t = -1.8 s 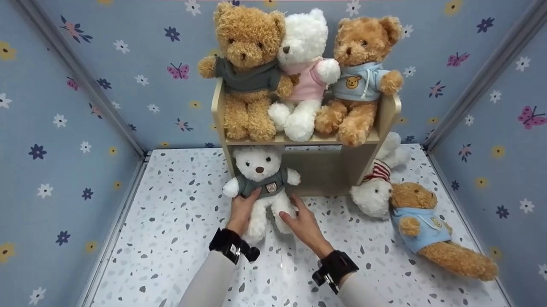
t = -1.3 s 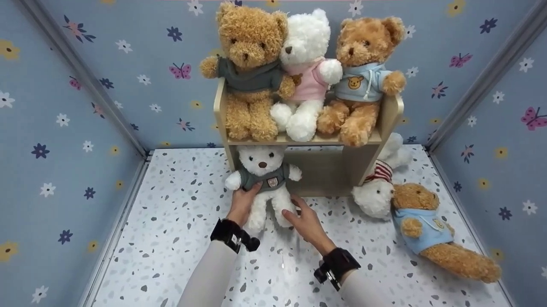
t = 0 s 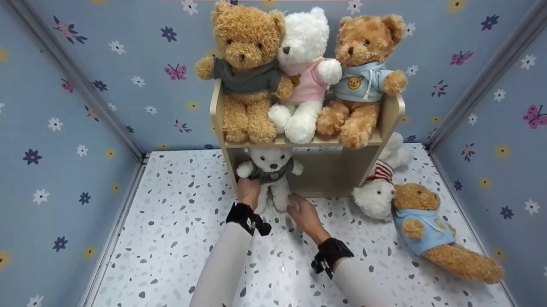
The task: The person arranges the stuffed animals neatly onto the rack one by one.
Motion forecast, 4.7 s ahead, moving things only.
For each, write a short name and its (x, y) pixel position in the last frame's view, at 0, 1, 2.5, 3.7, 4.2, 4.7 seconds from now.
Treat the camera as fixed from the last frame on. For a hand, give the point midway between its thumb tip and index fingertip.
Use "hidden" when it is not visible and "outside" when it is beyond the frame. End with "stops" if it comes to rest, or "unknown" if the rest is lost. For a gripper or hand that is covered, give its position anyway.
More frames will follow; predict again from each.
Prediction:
white teddy bear in dark green shirt: (269, 173) (264, 164) stops
brown teddy bear in blue hoodie: (427, 232) (427, 232) (427, 232) (421, 243) (422, 250) (394, 237)
left hand: (250, 173) (245, 162) (254, 202) (311, 219) (295, 212) (276, 207)
right hand: (282, 196) (301, 197) (422, 183) (420, 219) (426, 222) (394, 213)

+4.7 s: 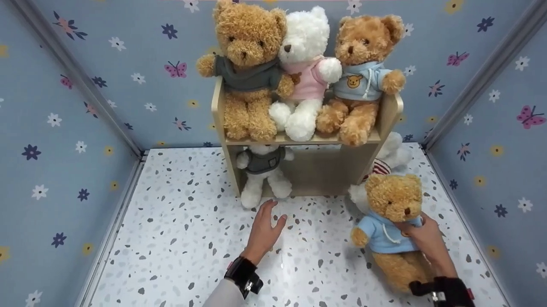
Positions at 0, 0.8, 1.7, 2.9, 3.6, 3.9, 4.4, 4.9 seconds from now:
brown teddy bear in blue hoodie: (391, 234) (332, 203) (321, 186) (308, 165) (301, 165) stops
left hand: (275, 204) (265, 203) (260, 203) (257, 204) (259, 204) stops
right hand: (391, 211) (337, 184) (326, 166) (317, 143) (310, 143) (309, 150) (306, 149) (313, 159)

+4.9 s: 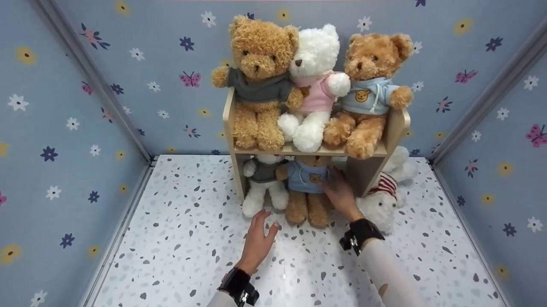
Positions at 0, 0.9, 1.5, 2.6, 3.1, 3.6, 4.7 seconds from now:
white teddy bear in red striped sweater: (385, 187) (385, 187) (386, 188) (390, 190) (394, 197) (383, 213) (344, 231)
left hand: (268, 213) (271, 214) (271, 215) (270, 215) (276, 214) (284, 214) (313, 223)
right hand: (320, 170) (374, 188) (384, 190) (384, 199) (384, 200) (368, 206) (330, 223)

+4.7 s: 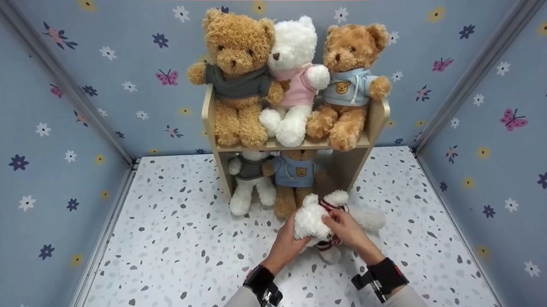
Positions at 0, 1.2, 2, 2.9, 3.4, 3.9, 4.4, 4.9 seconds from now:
white teddy bear in red striped sweater: (331, 223) (322, 232) (324, 237) (334, 192) (329, 186) (320, 179) (318, 177) hidden
left hand: (300, 217) (286, 215) (303, 214) (289, 215) (286, 215) (287, 218) (287, 222) unknown
right hand: (317, 216) (315, 213) (333, 222) (345, 177) (337, 171) (332, 162) (332, 167) unknown

